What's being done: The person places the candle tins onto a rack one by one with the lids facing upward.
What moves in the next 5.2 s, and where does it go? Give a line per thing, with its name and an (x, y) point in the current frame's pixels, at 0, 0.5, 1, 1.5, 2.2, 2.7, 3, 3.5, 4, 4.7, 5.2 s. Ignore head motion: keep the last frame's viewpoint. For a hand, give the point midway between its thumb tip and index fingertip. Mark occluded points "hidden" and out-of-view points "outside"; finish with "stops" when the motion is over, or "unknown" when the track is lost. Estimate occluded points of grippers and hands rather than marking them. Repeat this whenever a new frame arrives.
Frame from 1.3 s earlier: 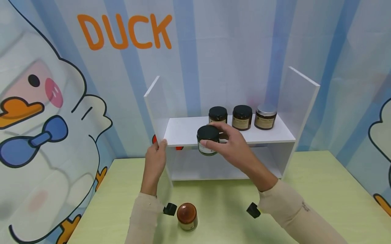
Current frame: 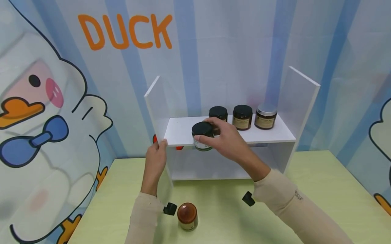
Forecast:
dark green candle jar with black lid and white label: (203, 136) (202, 135) (200, 134) (199, 134) (197, 133) (195, 130) (194, 129) (193, 127) (193, 125) (193, 122) (194, 121)
right hand: (199, 129) (199, 128) (197, 127) (193, 126) (191, 126) (189, 124) (188, 123) (187, 122) (187, 119) (188, 118) (188, 116)

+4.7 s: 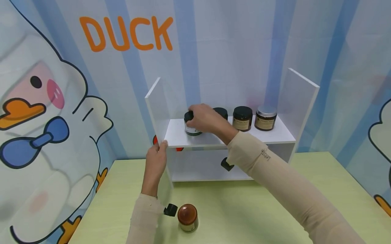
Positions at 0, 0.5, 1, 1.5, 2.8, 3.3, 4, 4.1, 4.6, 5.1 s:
right hand: (188, 120) (188, 117) (188, 115) (193, 118) (207, 161) (200, 185) (190, 201) (187, 201) (183, 205) (182, 210)

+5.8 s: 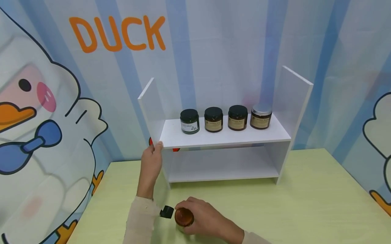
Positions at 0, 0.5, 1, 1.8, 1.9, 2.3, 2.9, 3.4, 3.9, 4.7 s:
amber candle jar with silver lid: (185, 218) (185, 218) (188, 217) (191, 217) (191, 217) (192, 217) (194, 216) stops
right hand: (179, 212) (180, 212) (184, 209) (189, 208) (189, 207) (192, 207) (191, 207) (198, 210) stops

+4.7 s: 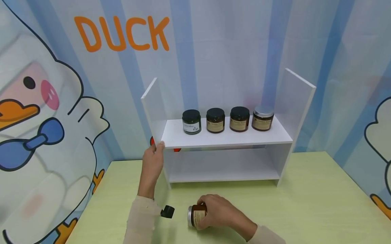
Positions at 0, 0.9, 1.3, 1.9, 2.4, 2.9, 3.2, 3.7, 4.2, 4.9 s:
amber candle jar with silver lid: (197, 216) (199, 211) (199, 208) (200, 209) (202, 209) (203, 207) (203, 208) (203, 205) (203, 204) (204, 200)
right hand: (197, 210) (197, 207) (194, 203) (194, 198) (196, 195) (197, 195) (197, 194) (197, 195) (197, 196) (198, 190)

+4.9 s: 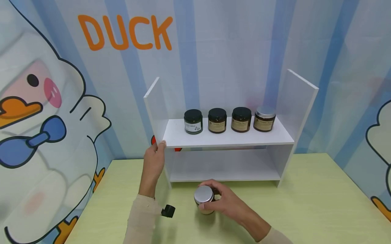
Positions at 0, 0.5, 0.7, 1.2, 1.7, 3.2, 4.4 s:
amber candle jar with silver lid: (205, 200) (206, 196) (207, 194) (208, 187) (207, 181) (202, 160) (193, 147)
right hand: (199, 190) (201, 186) (201, 184) (202, 175) (202, 171) (198, 152) (189, 138)

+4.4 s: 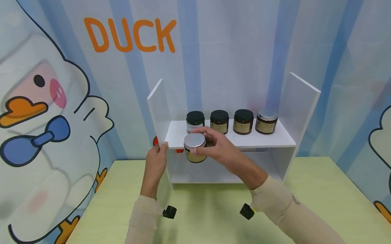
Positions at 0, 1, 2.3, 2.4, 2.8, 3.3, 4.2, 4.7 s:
amber candle jar with silver lid: (195, 148) (193, 139) (195, 138) (195, 137) (193, 138) (189, 137) (180, 134) (178, 133)
right hand: (191, 139) (189, 133) (192, 130) (192, 130) (190, 131) (185, 130) (177, 127) (174, 126)

